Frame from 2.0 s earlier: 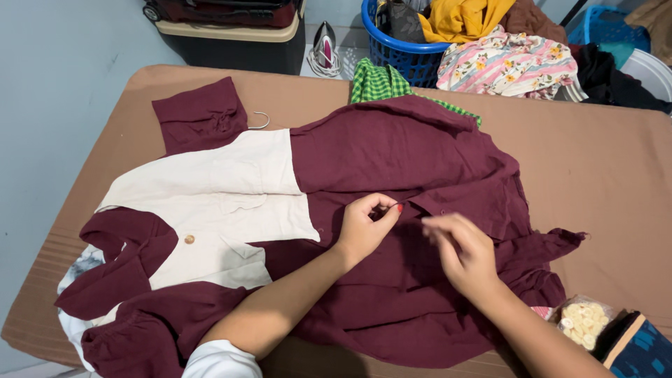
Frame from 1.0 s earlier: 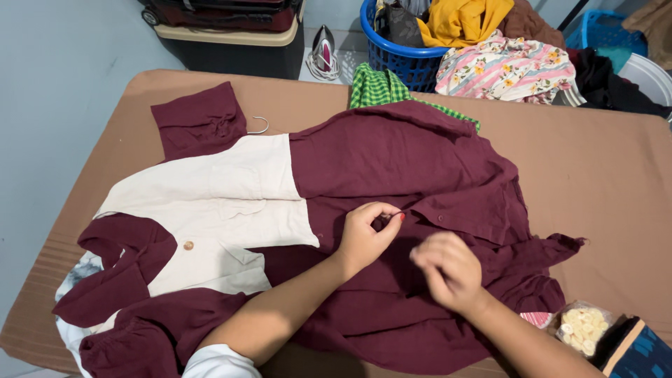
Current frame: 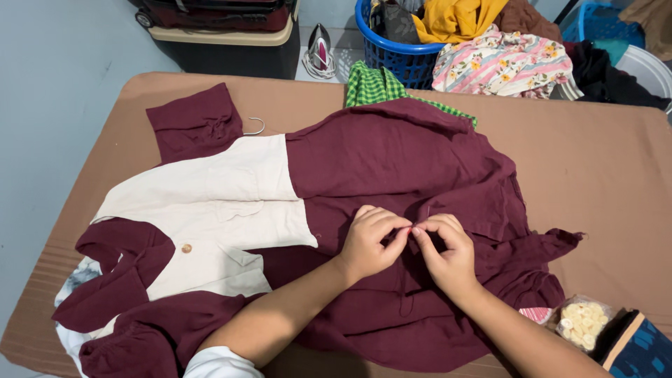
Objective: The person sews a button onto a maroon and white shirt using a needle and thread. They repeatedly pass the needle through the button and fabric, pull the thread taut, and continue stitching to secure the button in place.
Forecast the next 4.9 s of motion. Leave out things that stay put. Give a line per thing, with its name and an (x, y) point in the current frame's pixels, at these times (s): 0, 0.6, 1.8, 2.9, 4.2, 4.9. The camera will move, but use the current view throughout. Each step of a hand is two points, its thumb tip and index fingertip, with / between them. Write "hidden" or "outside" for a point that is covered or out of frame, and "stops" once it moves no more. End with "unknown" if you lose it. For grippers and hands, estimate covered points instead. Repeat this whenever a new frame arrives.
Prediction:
right hand: (415, 231)/(419, 230) (421, 255)/(422, 255) (442, 237)/(437, 233) (425, 232)/(426, 228) (421, 233)/(424, 231) (423, 231)/(426, 221)

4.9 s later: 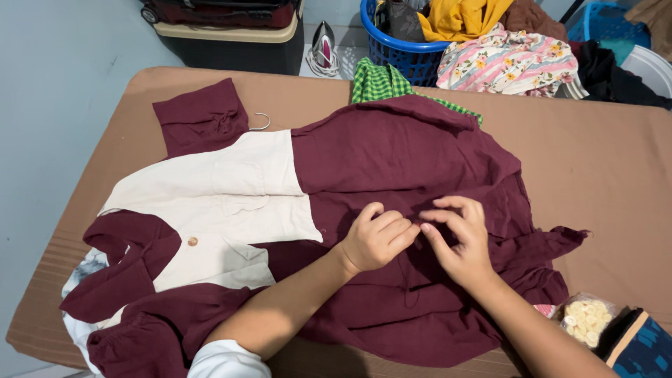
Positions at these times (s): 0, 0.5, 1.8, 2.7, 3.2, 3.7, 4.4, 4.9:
sewing needle with thread: hidden hidden (461, 212) (443, 221) (435, 226) (430, 225) (423, 223) (424, 221)
right hand: (426, 227)/(429, 217) (470, 202)/(469, 205) (475, 230)/(473, 232) (576, 296)/(574, 304) (453, 228)/(445, 223) (447, 229)/(438, 222) (443, 227)/(431, 222) (437, 219)/(432, 210)

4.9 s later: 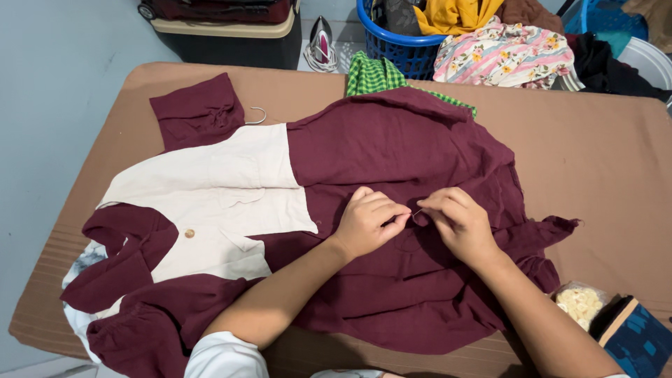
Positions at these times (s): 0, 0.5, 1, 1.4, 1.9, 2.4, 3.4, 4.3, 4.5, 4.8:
left hand: (406, 215)/(404, 213) (406, 216)/(405, 214) (404, 208)/(403, 207) (405, 211)/(404, 208) (397, 198)/(397, 199) (403, 208)/(404, 210) (396, 199)/(395, 202) (402, 206)/(403, 207) (399, 204)/(400, 205) (395, 197)/(392, 199)
right hand: (430, 211)/(424, 202) (426, 212)/(424, 205) (420, 223)/(423, 210) (415, 223)/(415, 221) (424, 212)/(423, 206) (418, 222)/(412, 215) (415, 340)/(418, 347) (408, 218)/(415, 212) (411, 217)/(415, 215) (404, 246)/(404, 245)

